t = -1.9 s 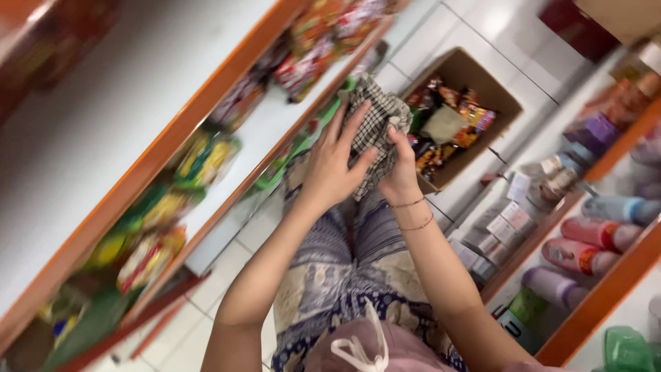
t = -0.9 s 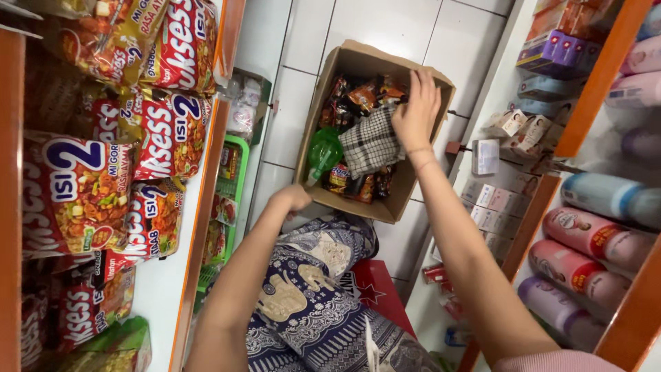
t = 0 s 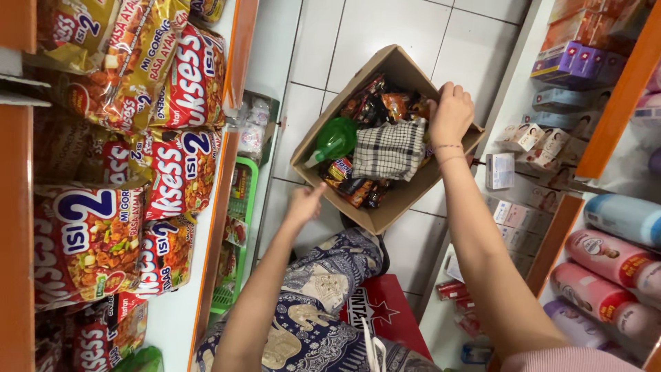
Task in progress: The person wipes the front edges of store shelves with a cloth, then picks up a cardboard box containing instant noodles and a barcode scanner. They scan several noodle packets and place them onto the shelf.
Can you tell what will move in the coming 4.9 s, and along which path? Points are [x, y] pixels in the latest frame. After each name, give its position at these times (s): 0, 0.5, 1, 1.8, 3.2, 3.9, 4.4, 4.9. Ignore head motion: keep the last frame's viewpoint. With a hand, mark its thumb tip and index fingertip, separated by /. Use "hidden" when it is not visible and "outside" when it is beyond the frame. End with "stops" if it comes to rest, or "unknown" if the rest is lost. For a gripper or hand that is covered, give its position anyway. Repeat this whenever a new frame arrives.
checkered cloth: [389, 151] [386, 158] [395, 188] outside outside outside outside outside
open cardboard box: [384, 139] [384, 147] [387, 182] outside outside outside outside outside
green spray bottle: [335, 139] [336, 148] [344, 182] hidden outside outside outside outside
black barcode scanner: hidden [344, 192] [328, 217] outside outside outside outside outside
black and orange noodle packet: hidden [430, 155] [450, 195] outside outside outside outside outside
black spicy chicken noodle packet: [339, 174] [336, 181] [324, 214] outside outside outside outside outside
left hand: [325, 185]/[321, 201] [323, 193]/[322, 202] [294, 211]/[287, 227] outside outside outside outside outside
right hand: [430, 102]/[442, 93] [445, 104]/[446, 100] [476, 131]/[490, 136] [657, 283]/outside outside outside outside outside

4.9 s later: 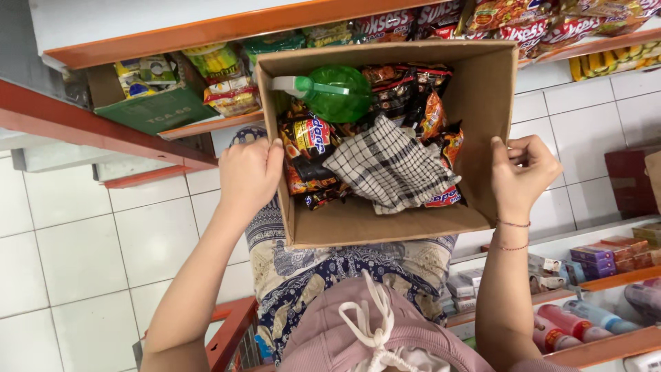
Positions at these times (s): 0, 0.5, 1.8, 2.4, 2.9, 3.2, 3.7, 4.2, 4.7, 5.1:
checkered cloth: [390, 165] [386, 165] [339, 172] [439, 122] [359, 122] stops
open cardboard box: [386, 145] [383, 142] [373, 141] stops
green spray bottle: [334, 94] [331, 93] [316, 98] stops
black barcode scanner: [313, 168] [310, 168] [371, 124] [371, 124] hidden hidden hidden hidden [325, 197] [344, 184]
black and orange noodle packet: [440, 194] [437, 191] [416, 177] [505, 163] [484, 171] [418, 170] [398, 164] [441, 141] [433, 121] [406, 114]
black spicy chicken noodle packet: [308, 148] [304, 146] [294, 153] stops
left hand: [279, 140]/[269, 161] [272, 139]/[262, 162] [320, 195]/[314, 162] [393, 143]/[377, 106] [413, 171]/[408, 133] [400, 202]/[383, 158] [370, 207]/[384, 196] [335, 178]/[335, 142] [299, 251]/[304, 199] [381, 207]/[367, 185]
right hand: [499, 137]/[507, 152] [498, 136]/[505, 146] [419, 187]/[444, 143] [508, 166]/[556, 163] [515, 159]/[546, 144] [440, 169]/[471, 131] [421, 176]/[417, 163] [467, 159]/[464, 140] [472, 143]/[456, 120] [435, 151]/[411, 128]

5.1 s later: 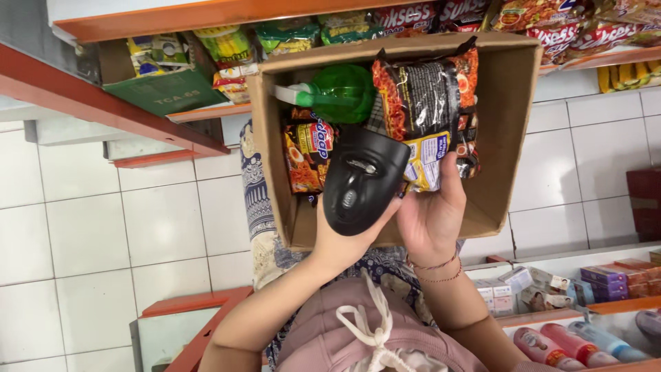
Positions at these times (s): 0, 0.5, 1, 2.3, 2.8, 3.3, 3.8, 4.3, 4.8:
black barcode scanner: [362, 181] [349, 168] [347, 161] [353, 215] [223, 174] [85, 93] outside outside outside
black and orange noodle packet: [428, 114] [427, 117] [414, 92] [400, 90] [268, 63] outside outside outside [178, 19]
left hand: [397, 206]/[383, 183] [379, 185]/[366, 169] [380, 186]/[368, 170] [365, 232]/[362, 180] [247, 195]/[240, 106] [160, 111]/[111, 49] [144, 39]/outside [145, 37]/outside [133, 23]/outside
right hand: [456, 153]/[432, 128] [436, 165]/[414, 139] [426, 140]/[431, 108] [415, 138]/[428, 98] [311, 154]/[333, 68] [259, 38]/outside outside outside outside

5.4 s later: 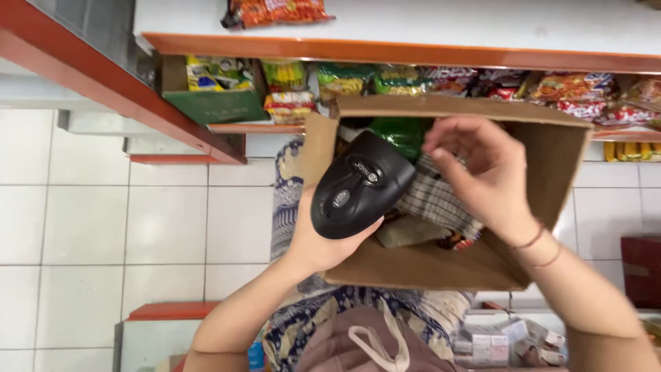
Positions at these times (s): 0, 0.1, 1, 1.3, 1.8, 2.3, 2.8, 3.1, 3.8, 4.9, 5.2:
black barcode scanner: [360, 186] [367, 207] [355, 218] [349, 226] [375, 256] [367, 271] [375, 294] [374, 285] [341, 219] [356, 189] [422, 252]
black spicy chicken noodle packet: hidden hidden [382, 187] [448, 224] [492, 293] [439, 227] [467, 246] [492, 260] [477, 254] [472, 223] [566, 199]
left hand: [379, 219]/[368, 190] [386, 231]/[373, 204] [380, 237]/[368, 220] [376, 258]/[363, 220] [384, 296]/[407, 239] [397, 301]/[400, 252] [396, 319]/[404, 283] [405, 314]/[419, 267] [359, 265]/[368, 203] [380, 234]/[373, 172] [419, 287]/[413, 228]
right hand: [436, 157]/[438, 131] [424, 184]/[424, 175] [362, 211]/[383, 176] [443, 228]/[471, 194] [527, 307]/[539, 298] [481, 231]/[485, 227] [521, 232]/[511, 210] [536, 228]/[526, 222] [531, 225]/[523, 224] [485, 236]/[487, 199] [557, 228]/[569, 194]

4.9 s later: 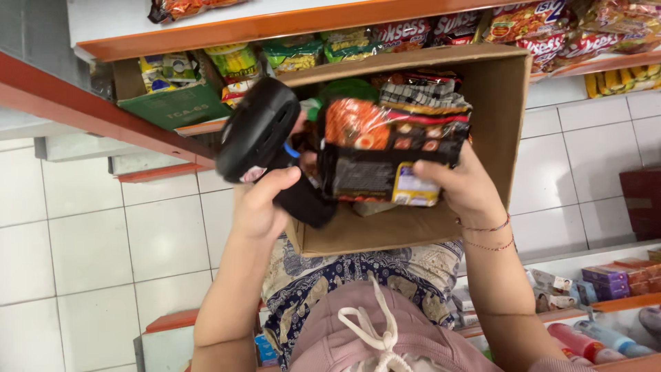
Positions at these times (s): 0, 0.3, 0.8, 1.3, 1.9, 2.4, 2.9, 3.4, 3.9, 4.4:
black barcode scanner: [262, 136] [347, 190] [421, 231] [397, 230] [231, 215] [145, 68] [151, 32] [155, 37] [167, 45] [176, 43]
black spicy chicken noodle packet: [393, 152] [461, 103] [491, 92] [463, 100] [298, 115] outside outside outside outside outside
left hand: [294, 176]/[281, 120] [353, 224]/[333, 167] [408, 251]/[405, 206] [397, 253]/[403, 192] [219, 182]/[220, 127] [169, 78]/[114, 18] [159, 54]/outside [162, 52]/outside [172, 66]/[152, 22] [177, 69]/[156, 16]
right hand: [417, 166]/[416, 131] [475, 138]/[485, 103] [492, 127]/[504, 98] [446, 158]/[461, 134] [317, 134]/[346, 46] outside outside outside outside outside

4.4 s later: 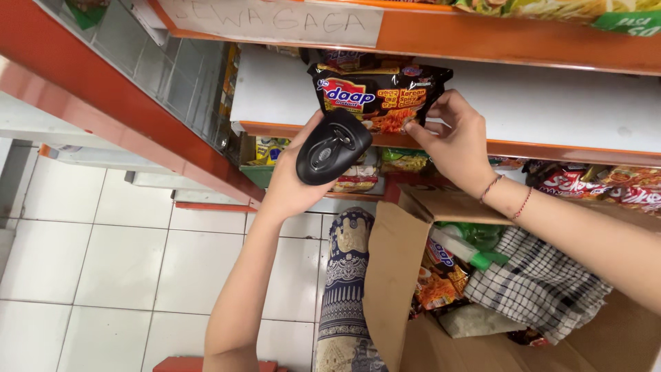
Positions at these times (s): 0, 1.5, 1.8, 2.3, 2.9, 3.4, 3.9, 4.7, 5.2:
green spray bottle: [473, 241] [473, 241] [473, 241] [495, 255] [484, 321] [320, 365] [244, 287] [267, 288] [258, 284]
black barcode scanner: [333, 147] [485, 311] [473, 296] [463, 319] stops
black spicy chicken noodle packet: [380, 97] [373, 126] stops
left hand: [334, 175]/[333, 130] [493, 357]/[484, 311] [459, 328]/[468, 280] [472, 277]/[488, 259] [457, 358]/[460, 361] outside [250, 273]/[236, 266] [271, 287]/[266, 280] [259, 279]/[246, 275]
right hand: [409, 125]/[426, 112] [573, 275]/[595, 268] [535, 298]/[547, 288] [507, 298]/[515, 284] [492, 332]/[496, 316] outside/[320, 361] [254, 282]/[242, 266] [261, 282]/[254, 270] [264, 283]/[256, 271]

